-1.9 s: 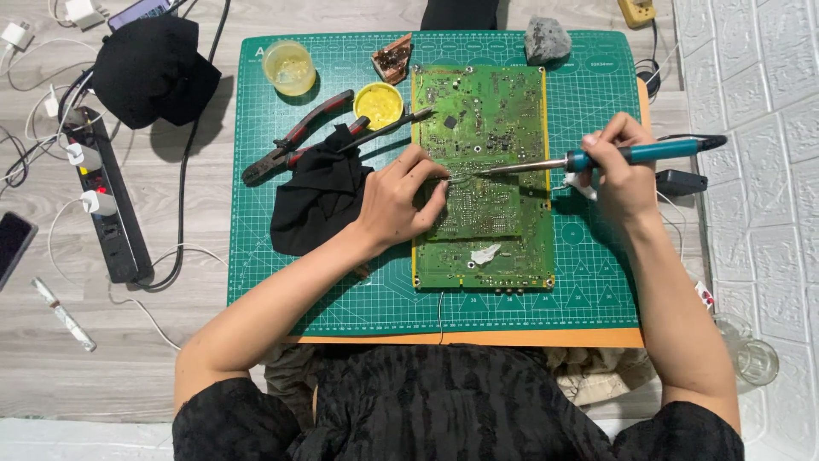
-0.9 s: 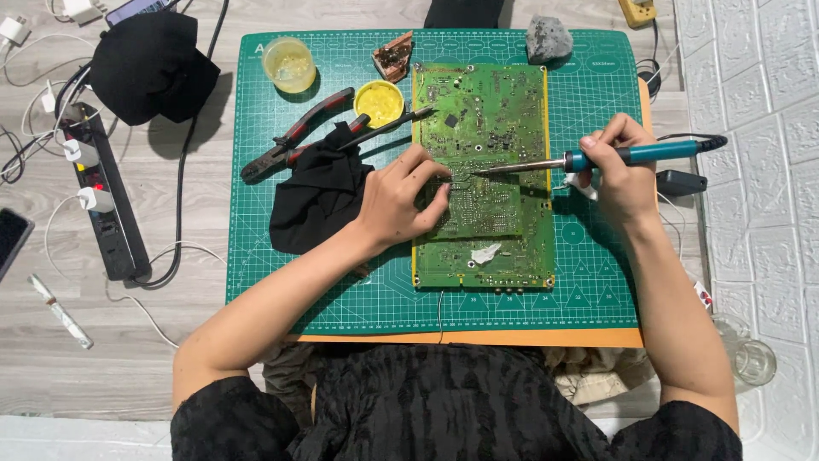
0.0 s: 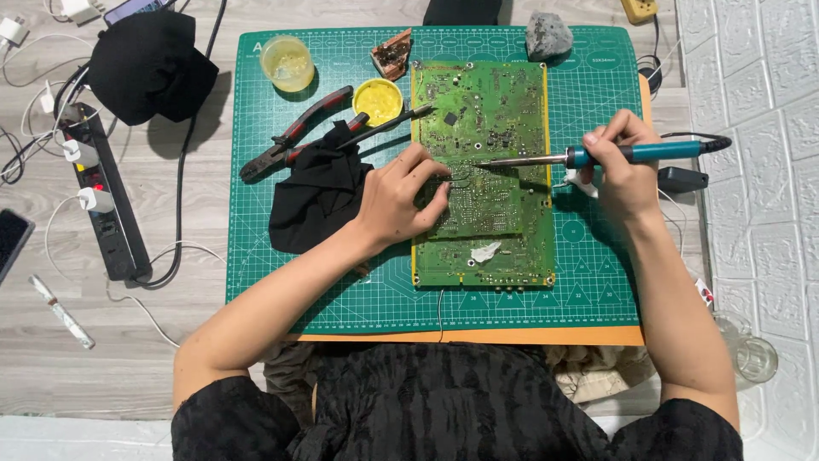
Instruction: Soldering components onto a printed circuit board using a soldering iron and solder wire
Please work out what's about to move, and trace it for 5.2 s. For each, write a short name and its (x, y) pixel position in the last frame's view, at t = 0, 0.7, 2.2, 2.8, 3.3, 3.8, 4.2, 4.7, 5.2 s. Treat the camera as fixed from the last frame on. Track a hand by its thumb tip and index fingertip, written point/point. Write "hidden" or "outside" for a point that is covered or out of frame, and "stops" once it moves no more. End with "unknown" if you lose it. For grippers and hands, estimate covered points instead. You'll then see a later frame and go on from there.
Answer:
thin metal tweezers: (449, 178) (450, 183) (435, 182) (435, 182) (435, 182) (435, 182) (442, 180) (436, 171) (435, 164)

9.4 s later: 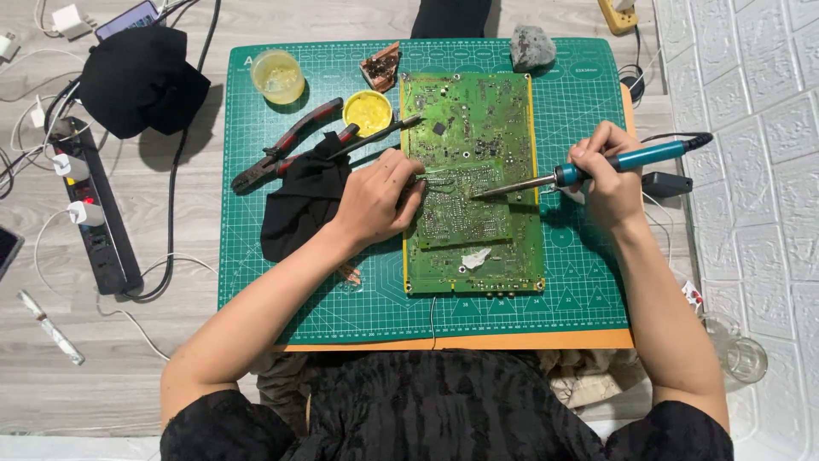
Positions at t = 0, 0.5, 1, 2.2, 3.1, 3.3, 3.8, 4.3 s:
teal-handled soldering iron: (580, 172) (584, 168) (599, 162) (601, 174) (601, 192) (600, 191) (597, 190) (603, 186)
right hand: (574, 148)/(591, 165) (584, 141)/(601, 159) (596, 137)/(613, 153) (600, 158)/(624, 162) (604, 174)/(628, 184) (601, 173)/(627, 183) (598, 175)/(624, 182) (609, 167)/(631, 177)

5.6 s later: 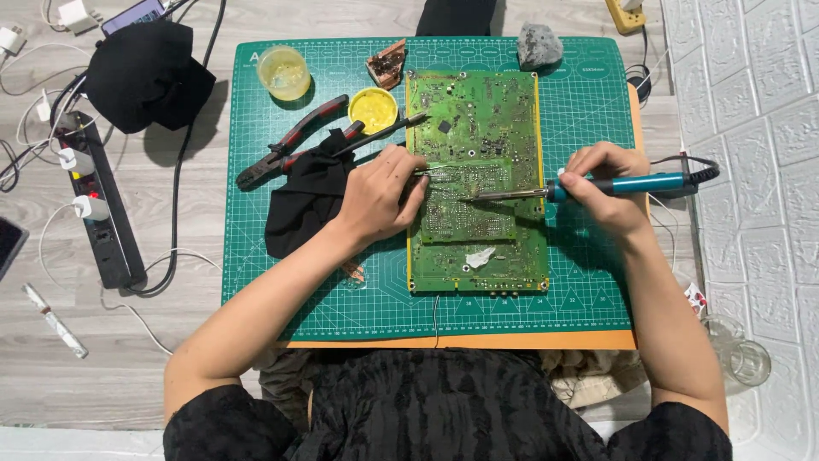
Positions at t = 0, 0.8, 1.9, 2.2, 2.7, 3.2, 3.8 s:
right hand: (561, 174)/(574, 185) (585, 157)/(589, 176) (584, 159)/(588, 177) (576, 161)/(586, 180) (580, 159)/(587, 181) (571, 163)/(580, 182) (587, 153)/(594, 176)

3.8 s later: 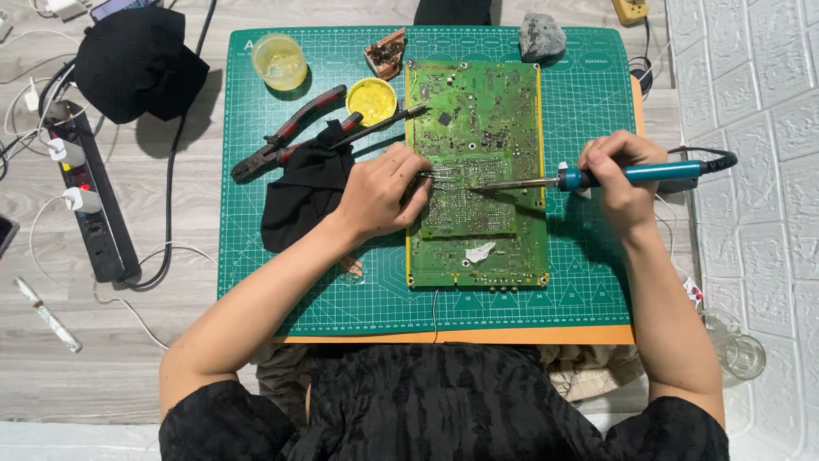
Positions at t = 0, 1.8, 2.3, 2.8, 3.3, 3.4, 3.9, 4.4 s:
teal-handled soldering iron: (585, 178) (612, 165) (612, 167) (609, 167) (604, 164) stops
right hand: (590, 147)/(597, 171) (627, 138)/(627, 154) (623, 142)/(626, 156) (625, 140)/(628, 155) (618, 138)/(622, 153) (620, 137)/(623, 154) (616, 138)/(621, 153) (613, 139)/(618, 154)

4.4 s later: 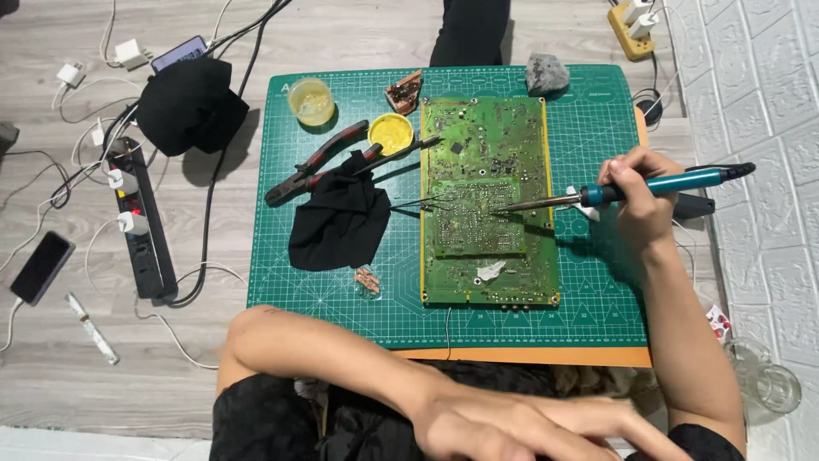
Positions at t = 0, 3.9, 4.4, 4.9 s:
left hand: (517, 443)/outside (433, 398)/outside (511, 455)/(598, 393) (507, 460)/(595, 414)

